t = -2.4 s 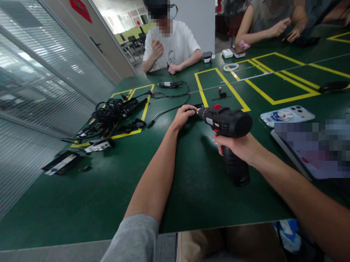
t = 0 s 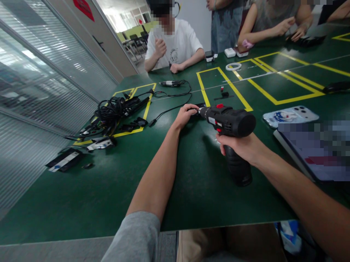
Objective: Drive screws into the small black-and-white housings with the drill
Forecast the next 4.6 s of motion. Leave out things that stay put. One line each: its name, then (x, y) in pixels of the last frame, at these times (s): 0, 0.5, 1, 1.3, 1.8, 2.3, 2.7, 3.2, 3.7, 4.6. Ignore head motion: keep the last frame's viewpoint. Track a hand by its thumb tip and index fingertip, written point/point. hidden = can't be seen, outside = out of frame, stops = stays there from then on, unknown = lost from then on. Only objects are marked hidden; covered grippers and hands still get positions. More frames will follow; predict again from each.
right hand: (216, 140)/(217, 141) (215, 140)/(217, 142) (216, 141)/(218, 142) (215, 139)/(216, 139) (218, 141)/(217, 142) (217, 141)/(216, 141) (217, 141)/(216, 141) (216, 146)/(216, 147) (209, 144)/(211, 141) (216, 150)/(218, 151)

